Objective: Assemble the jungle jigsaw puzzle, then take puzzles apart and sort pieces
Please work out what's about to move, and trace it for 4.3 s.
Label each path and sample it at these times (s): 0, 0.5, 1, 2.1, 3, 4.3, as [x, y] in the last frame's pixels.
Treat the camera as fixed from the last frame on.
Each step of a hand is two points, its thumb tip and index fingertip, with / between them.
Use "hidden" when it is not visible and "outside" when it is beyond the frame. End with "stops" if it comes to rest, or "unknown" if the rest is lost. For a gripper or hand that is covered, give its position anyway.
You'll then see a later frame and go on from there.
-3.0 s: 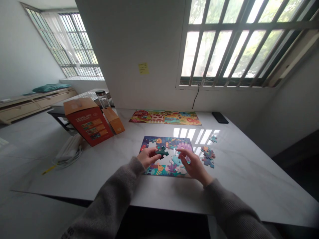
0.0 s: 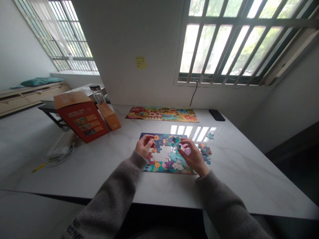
teal jigsaw piece: [174, 141] [171, 146] [166, 149] [163, 150] [176, 140] [163, 151]
left hand: [155, 140]/[155, 139] [155, 142]/[155, 141] [165, 149]/[164, 146] [156, 152]/[161, 151] [154, 146]/[157, 144] [162, 152]/[161, 147]
right hand: [179, 150]/[179, 144] [175, 153]/[175, 149] [170, 156]/[169, 154] [168, 153]/[165, 150] [178, 141]/[176, 136] [175, 145]/[169, 143]

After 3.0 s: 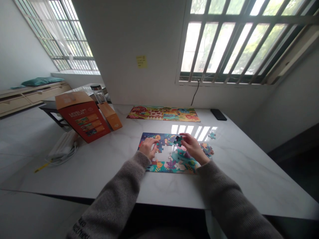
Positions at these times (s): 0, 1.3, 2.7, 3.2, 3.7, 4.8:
teal jigsaw piece: [178, 140] [165, 151] [174, 149] stops
left hand: [156, 146]/[159, 144] [164, 152]/[162, 147] [172, 147]/[172, 145] [173, 150]/[173, 148] [172, 147]/[174, 145] [174, 148]/[177, 146]
right hand: [180, 141]/[178, 135] [177, 145]/[171, 143] [182, 150]/[177, 150] [182, 153]/[176, 152] [199, 145]/[199, 140] [203, 139]/[204, 139]

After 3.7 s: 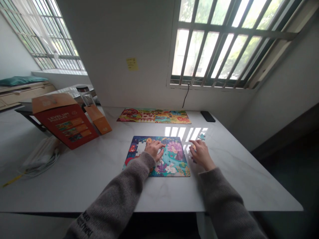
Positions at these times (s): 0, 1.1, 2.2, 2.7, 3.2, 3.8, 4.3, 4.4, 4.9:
orange jigsaw piece: hidden [194, 144] [158, 148] [157, 151] [150, 158] [145, 159] stops
left hand: [163, 150]/[165, 148] [165, 151]/[168, 150] [157, 148]/[153, 148] [143, 142]/[143, 144] [142, 150]/[141, 153] [144, 157]/[143, 158] [143, 163]/[145, 159] [143, 163]/[145, 159] [145, 164]/[147, 156]
right hand: [190, 147]/[189, 142] [193, 141]/[194, 141] [163, 156]/[160, 146] [162, 157]/[159, 149] [154, 164]/[153, 161] [151, 165]/[148, 161] [152, 164]/[148, 163] stops

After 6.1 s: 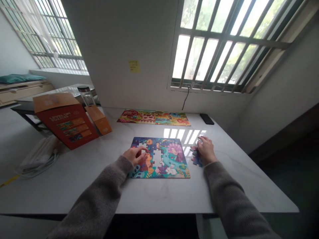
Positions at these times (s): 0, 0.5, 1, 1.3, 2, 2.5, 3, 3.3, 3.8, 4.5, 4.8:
teal-green jigsaw piece: [200, 140] [198, 141] [173, 142] [156, 153] [158, 156] [155, 150] [156, 159] [156, 161] [157, 162] [158, 164] [157, 165]
left hand: [146, 154]/[147, 152] [147, 154]/[149, 154] [152, 152]/[153, 150] [156, 152]/[155, 149] [157, 155]/[152, 158] [154, 151]/[149, 156] [152, 154]/[152, 157] [152, 159]/[153, 159] [154, 163]/[154, 161] [156, 166]/[158, 163] [156, 166]/[159, 163]
right hand: [199, 142]/[198, 138] [196, 142]/[197, 136] [176, 143]/[175, 136] [158, 152]/[156, 149] [159, 151]/[157, 149] [160, 154]/[157, 147] [162, 163]/[159, 160] [161, 165]/[158, 164] [160, 166]/[158, 164] [161, 165]/[159, 166] [163, 168]/[159, 168]

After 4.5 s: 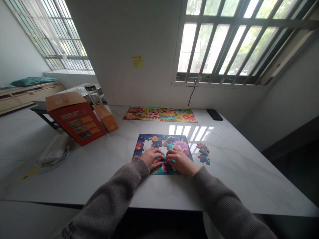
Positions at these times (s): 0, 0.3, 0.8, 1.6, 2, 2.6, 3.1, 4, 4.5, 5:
dark red jigsaw piece: [201, 146] [201, 146] [200, 145] [200, 143] [199, 135] [163, 150] [162, 149] [147, 146] [147, 148] [145, 152]
left hand: [162, 162]/[163, 159] [162, 162]/[165, 160] [161, 159]/[165, 154] [161, 158]/[165, 154] [160, 156]/[164, 152] [163, 156]/[163, 145] [161, 155]/[160, 144] [144, 151]/[144, 142] [144, 152]/[145, 142] [137, 148]/[142, 149]
right hand: [167, 161]/[165, 162] [169, 165]/[165, 164] [189, 148]/[187, 144] [199, 144]/[197, 140] [201, 135]/[201, 136] [167, 148]/[168, 148] [182, 144]/[179, 141] [172, 149]/[168, 149] [150, 152]/[147, 149] [149, 153]/[145, 151]

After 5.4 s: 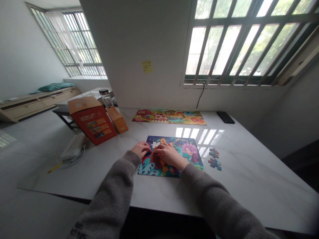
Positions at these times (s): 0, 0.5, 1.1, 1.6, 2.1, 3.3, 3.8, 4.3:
dark blue and red jigsaw piece: [214, 153] [214, 153] [214, 153] [214, 152] [214, 150] [163, 147] [156, 146] [157, 149]
left hand: [146, 151]/[151, 153] [147, 152]/[153, 152] [152, 154]/[156, 155] [154, 154]/[158, 153] [154, 154]/[158, 153] [159, 151]/[159, 142] [152, 151]/[154, 142] [155, 154]/[157, 145]
right hand: [158, 155]/[154, 154] [161, 156]/[156, 155] [165, 157]/[160, 153] [209, 150]/[209, 145] [212, 153]/[216, 150] [176, 152]/[175, 150] [174, 155]/[169, 151] [160, 153]/[157, 147]

